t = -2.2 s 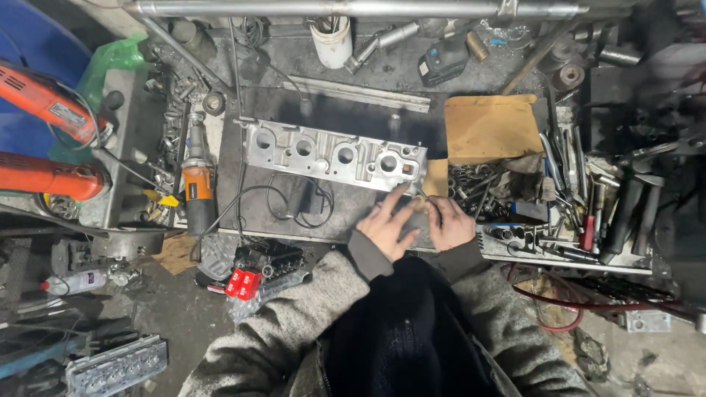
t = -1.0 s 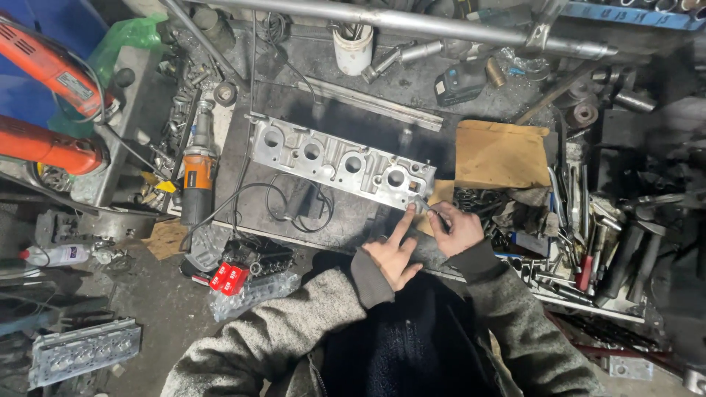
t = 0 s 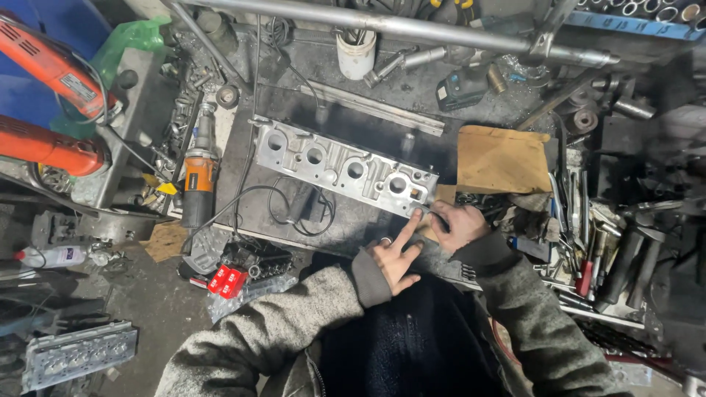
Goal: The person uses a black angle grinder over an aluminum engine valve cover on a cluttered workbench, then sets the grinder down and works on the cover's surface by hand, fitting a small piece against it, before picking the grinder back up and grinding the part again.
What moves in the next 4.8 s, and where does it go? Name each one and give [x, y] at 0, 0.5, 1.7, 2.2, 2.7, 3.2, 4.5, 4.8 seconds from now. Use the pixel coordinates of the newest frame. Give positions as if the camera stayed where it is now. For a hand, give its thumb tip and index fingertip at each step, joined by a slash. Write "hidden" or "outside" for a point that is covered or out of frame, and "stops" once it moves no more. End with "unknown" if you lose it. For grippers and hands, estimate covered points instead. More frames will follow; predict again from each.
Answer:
left hand: [415, 280]/[418, 242] [414, 280]/[419, 247] [405, 219]/[414, 202] [405, 223]/[416, 203] [405, 222]/[417, 206] [405, 223]/[417, 187] stops

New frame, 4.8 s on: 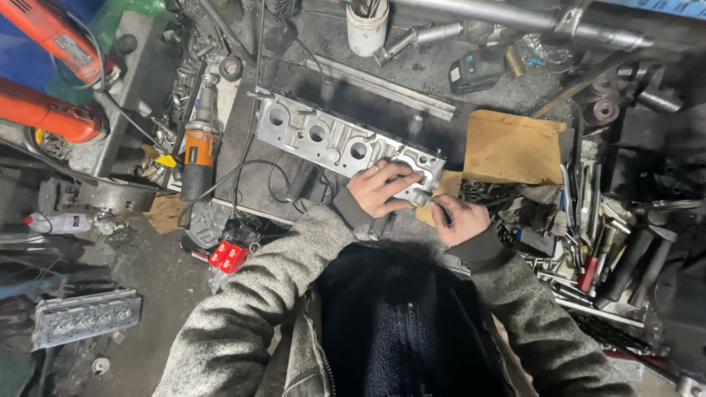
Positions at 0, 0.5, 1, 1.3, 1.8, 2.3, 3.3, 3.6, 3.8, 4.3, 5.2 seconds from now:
small metal scraper blade: [437, 205] [434, 207] [434, 212] [423, 208] [414, 214] [426, 204] [447, 200] [446, 197] stops
left hand: [408, 206]/[420, 172] [408, 205]/[420, 173] [408, 204]/[421, 178] [398, 220]/[413, 195] [390, 230]/[408, 193] [400, 197]/[407, 185] [411, 202]/[415, 187] [409, 203]/[411, 172] stops
right hand: [433, 204]/[436, 202] [433, 208]/[435, 206] [430, 211]/[433, 207] [424, 215]/[427, 206] [414, 214]/[420, 206] [425, 215]/[428, 208] [443, 200]/[445, 196] stops

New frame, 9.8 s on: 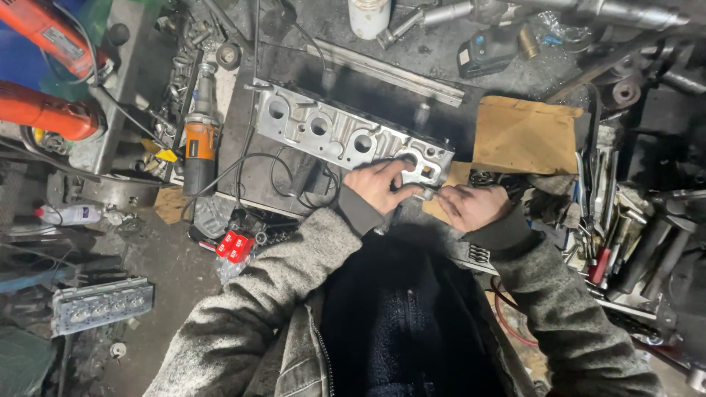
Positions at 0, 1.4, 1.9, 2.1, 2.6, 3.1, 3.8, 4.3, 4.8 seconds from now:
small metal scraper blade: [435, 191] [430, 196] [417, 189] [416, 190] [413, 196] [419, 193] [413, 189] stops
left hand: [420, 188]/[410, 167] [409, 169]/[403, 159] [403, 182]/[402, 161] [401, 182]/[400, 160] [398, 185]/[396, 164] [400, 181]/[396, 160] [398, 176]/[396, 156] stops
right hand: [440, 198]/[448, 196] [424, 197]/[424, 202] [416, 193]/[406, 203] [417, 195]/[406, 201] [415, 198]/[404, 206] [415, 195]/[406, 204] [414, 190]/[403, 197] stops

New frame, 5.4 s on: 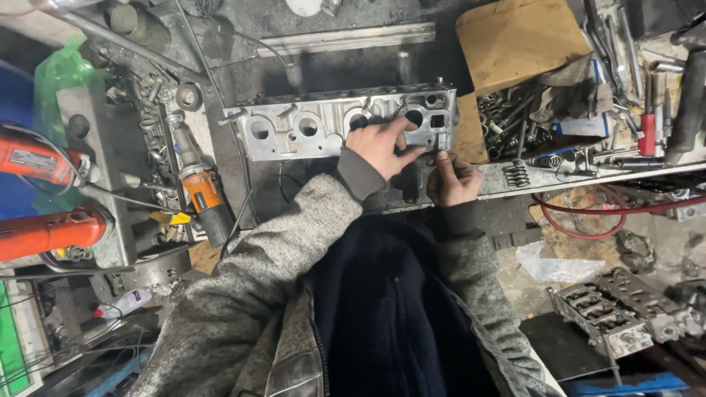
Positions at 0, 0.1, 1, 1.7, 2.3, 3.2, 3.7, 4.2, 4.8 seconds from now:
small metal scraper blade: [442, 147] [442, 145] [440, 146] [442, 147] [429, 154] [500, 137] [470, 142] [435, 145] [351, 169]
left hand: [420, 149]/[410, 128] [420, 149]/[411, 129] [422, 152]/[410, 131] [424, 153]/[411, 132] [427, 150]/[410, 133] [450, 137]/[426, 124] [447, 140]/[414, 136] [246, 144]/[258, 153] [226, 157]/[176, 136]
right hand: [440, 152]/[432, 164] [441, 152]/[432, 164] [437, 154]/[427, 163] [440, 156]/[430, 165] [434, 157]/[427, 162] [503, 143]/[495, 155] [472, 154]/[466, 163] [434, 162]/[425, 157] [354, 176]/[361, 162]

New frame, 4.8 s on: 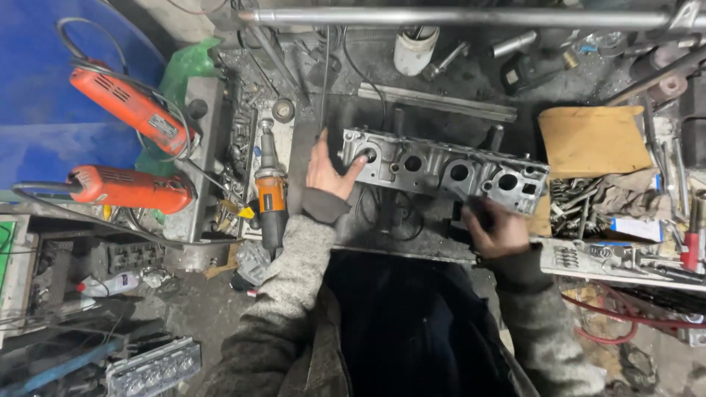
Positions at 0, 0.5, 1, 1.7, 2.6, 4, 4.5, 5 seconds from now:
small metal scraper blade: [470, 202] [425, 174] [415, 175] [419, 172] [424, 160] [429, 160] [428, 166] [423, 171]
left hand: [363, 159]/[325, 129] [405, 200]/[410, 181] [398, 211]/[409, 185] [390, 206]/[400, 177] [390, 211]/[400, 175] [392, 214]/[403, 180] [395, 215]/[402, 179] [394, 220]/[402, 180]
right hand: [474, 208]/[480, 198] [422, 188]/[426, 162] [416, 190]/[420, 167] [417, 185]/[425, 160] [427, 178]/[429, 159] [434, 174]/[433, 155] [435, 179]/[431, 160] [433, 181]/[427, 164]

